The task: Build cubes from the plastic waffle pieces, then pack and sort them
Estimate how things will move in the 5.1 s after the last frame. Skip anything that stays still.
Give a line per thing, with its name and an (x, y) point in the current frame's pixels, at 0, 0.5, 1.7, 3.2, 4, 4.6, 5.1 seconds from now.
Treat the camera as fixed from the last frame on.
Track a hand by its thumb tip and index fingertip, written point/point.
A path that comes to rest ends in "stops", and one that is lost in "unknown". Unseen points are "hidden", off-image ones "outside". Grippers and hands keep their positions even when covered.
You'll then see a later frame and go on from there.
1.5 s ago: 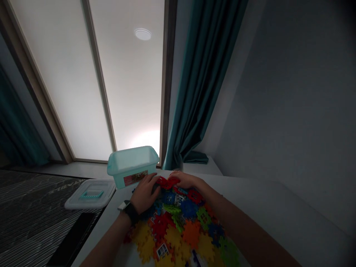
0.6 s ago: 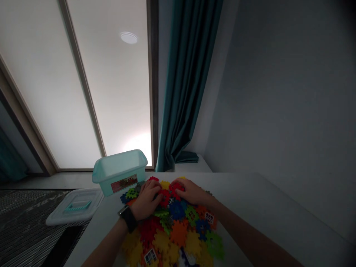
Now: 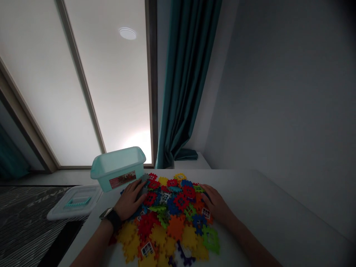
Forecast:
yellow waffle piece with white window: (180, 177) (180, 177) (180, 177) (182, 176) (166, 197) stops
solid yellow waffle piece: (189, 237) (189, 237) (189, 237) (189, 237) (189, 237) (189, 237) (179, 255)
left hand: (144, 195)/(146, 184) (146, 195)/(148, 183) (135, 195)/(139, 185) (136, 195)/(138, 186) (147, 212)/(151, 194) (155, 263)/(167, 232) outside/(149, 265)
right hand: (202, 194)/(199, 186) (203, 191)/(197, 185) (189, 193)/(187, 186) (185, 174)/(183, 175) (183, 205)/(176, 200) outside/(173, 239) (184, 259)/(180, 255)

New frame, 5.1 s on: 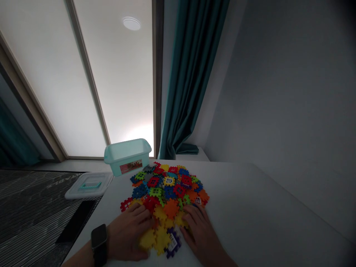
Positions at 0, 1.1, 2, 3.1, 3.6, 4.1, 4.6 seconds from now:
solid yellow waffle piece: (181, 220) (169, 185) stops
solid yellow waffle piece: (162, 240) (162, 240) (162, 240) (167, 185) (163, 189) (166, 187) (163, 190)
left hand: (147, 261)/(156, 228) (151, 190)/(147, 189) (151, 237)/(163, 230) (161, 193)/(167, 180) (158, 197)/(161, 184) (160, 190)/(162, 190) (158, 186)/(158, 193)
right hand: (184, 227)/(181, 223) (176, 181)/(173, 176) (182, 217)/(175, 219) (186, 214)/(180, 215) (173, 193)/(167, 191) (172, 190)/(169, 191) (189, 190)/(184, 190)

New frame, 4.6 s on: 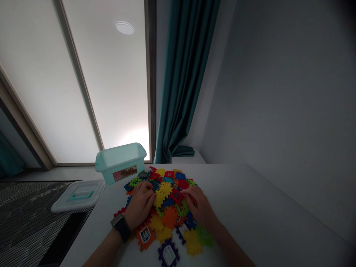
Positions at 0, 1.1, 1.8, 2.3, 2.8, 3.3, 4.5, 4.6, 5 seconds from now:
green window waffle piece: (205, 236) (206, 227) (175, 204) (175, 208) (186, 201) stops
left hand: (154, 194)/(154, 201) (153, 195)/(154, 193) (167, 205)/(167, 209) (169, 208)/(167, 217) (167, 208)/(171, 199) (162, 209)/(168, 194) (158, 203)/(163, 194) (158, 203)/(164, 194) (154, 196)/(158, 190)
right hand: (187, 196)/(181, 196) (205, 237)/(202, 222) (183, 215)/(177, 203) (181, 219)/(175, 206) (191, 209)/(186, 198) (195, 206)/(188, 196) (182, 182)/(179, 180) (185, 184)/(181, 182) (189, 187)/(185, 186)

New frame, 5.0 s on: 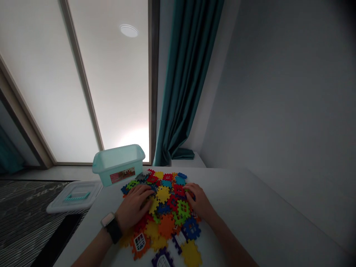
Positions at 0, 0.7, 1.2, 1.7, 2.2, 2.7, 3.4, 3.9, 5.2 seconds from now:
left hand: (151, 200)/(156, 194) (142, 196)/(146, 191) (142, 195)/(146, 192) (143, 194)/(146, 192) (143, 195)/(146, 193) (143, 195)/(146, 193) (144, 196)/(147, 193) (160, 192)/(163, 191) (158, 199)/(162, 198)

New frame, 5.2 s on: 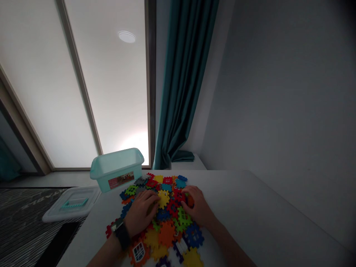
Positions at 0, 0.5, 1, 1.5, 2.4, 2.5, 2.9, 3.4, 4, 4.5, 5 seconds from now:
red window waffle piece: (174, 206) (168, 208) (164, 202) (164, 202) (167, 209) (167, 209) (164, 201) (164, 203) (168, 205) (170, 209) (164, 201)
left hand: (158, 205)/(162, 203) (165, 219)/(164, 201) (162, 211)/(159, 198) (164, 212)/(159, 201) (162, 218)/(164, 200) (163, 218)/(164, 201) (161, 211)/(160, 197) (161, 212)/(161, 199) (161, 211)/(163, 200) (163, 218)/(166, 199) (159, 209)/(162, 195)
right hand: (183, 202)/(182, 196) (175, 217)/(169, 207) (174, 209)/(169, 202) (172, 210)/(168, 206) (175, 208)/(168, 205) (176, 208)/(168, 205) (175, 210)/(168, 204) (173, 210)/(169, 207) (177, 204)/(173, 205) (176, 200)/(173, 202) (176, 209)/(168, 204)

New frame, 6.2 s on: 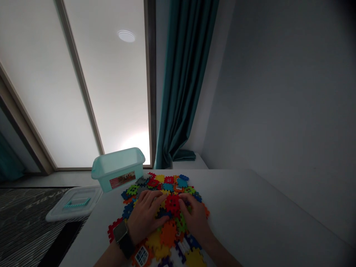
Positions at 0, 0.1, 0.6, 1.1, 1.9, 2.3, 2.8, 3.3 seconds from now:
red window waffle piece: (173, 204) (172, 204) (170, 202) (172, 201) (209, 199) (208, 198) (202, 186) (196, 174)
left hand: (165, 214)/(167, 198) (165, 213)/(167, 198) (164, 211)/(165, 194) (165, 211)/(166, 195) (181, 205)/(187, 199) (189, 207)/(194, 199) (189, 209)/(194, 199) (184, 204)/(189, 195)
right hand: (180, 200)/(177, 200) (178, 200)/(176, 202) (175, 212)/(171, 200) (177, 208)/(172, 202) (213, 204)/(209, 200) (214, 208)/(208, 201) (209, 199)/(200, 191) (200, 185)/(194, 178)

